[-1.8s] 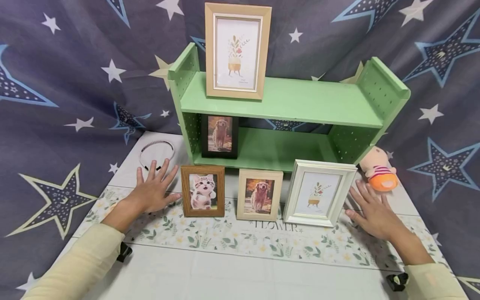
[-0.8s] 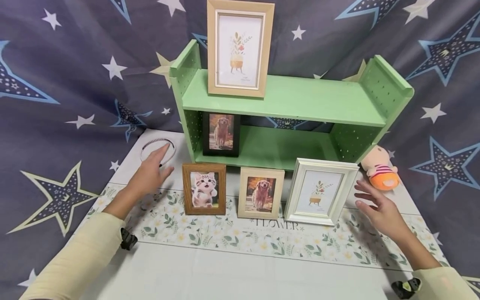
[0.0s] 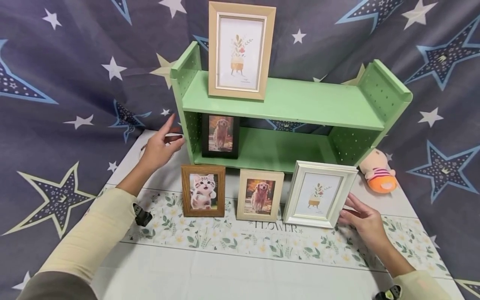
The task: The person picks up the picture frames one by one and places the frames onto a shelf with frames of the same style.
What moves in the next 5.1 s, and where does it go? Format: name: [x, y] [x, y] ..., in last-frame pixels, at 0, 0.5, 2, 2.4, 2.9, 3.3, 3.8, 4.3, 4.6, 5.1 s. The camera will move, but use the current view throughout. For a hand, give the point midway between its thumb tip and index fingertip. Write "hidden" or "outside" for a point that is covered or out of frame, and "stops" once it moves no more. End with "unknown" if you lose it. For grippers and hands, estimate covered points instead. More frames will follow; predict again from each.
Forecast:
white picture frame with plant print: [319, 194] [320, 195] [344, 176] [368, 154] [392, 91] [357, 59] [331, 57] [325, 61] stops
right hand: [337, 200] [335, 203] [362, 187] [389, 166] [405, 117] [375, 82] [348, 73] [342, 75] [342, 75] [348, 77]

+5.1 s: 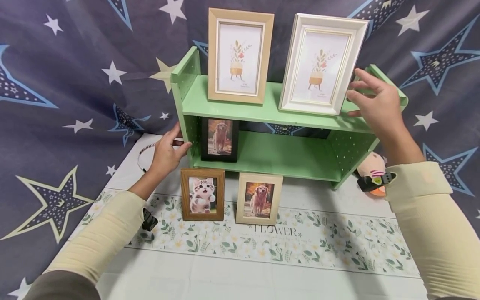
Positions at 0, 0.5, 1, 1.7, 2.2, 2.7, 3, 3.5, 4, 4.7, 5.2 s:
beige picture frame with dog photo: [259, 199] [259, 199] [259, 199] [259, 199] [259, 199] [259, 199] [259, 199] [258, 199] [258, 200] [264, 191] [268, 169]
right hand: [344, 81] [342, 110] [316, 150] [290, 178] [276, 193] [273, 199] [272, 200] [271, 201] [271, 203] [278, 194] [281, 174]

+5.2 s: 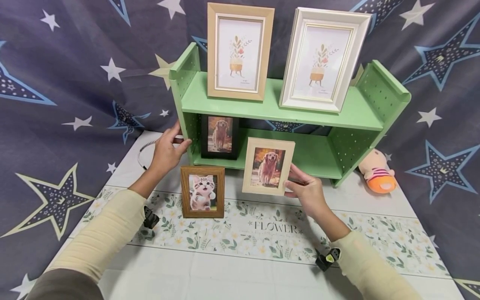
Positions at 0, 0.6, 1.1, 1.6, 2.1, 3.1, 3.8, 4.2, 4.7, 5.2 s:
beige picture frame with dog photo: [268, 167] [265, 153] [264, 148] [264, 144] stops
right hand: [282, 172] [278, 158] [277, 153] [276, 148] [278, 148] [254, 169] [224, 184] [219, 190] stops

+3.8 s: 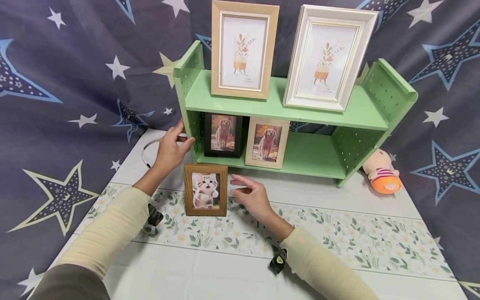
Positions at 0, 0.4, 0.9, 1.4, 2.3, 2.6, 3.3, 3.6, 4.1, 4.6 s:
brown picture frame with kitten photo: [205, 190] [205, 190] [204, 191] [204, 192] [217, 192] [230, 190] [264, 183] [278, 181] [295, 177] [314, 162]
right hand: [227, 183] [222, 189] [219, 192] [219, 190] [233, 191] [246, 190] [279, 185] [291, 182] [309, 177] [327, 166]

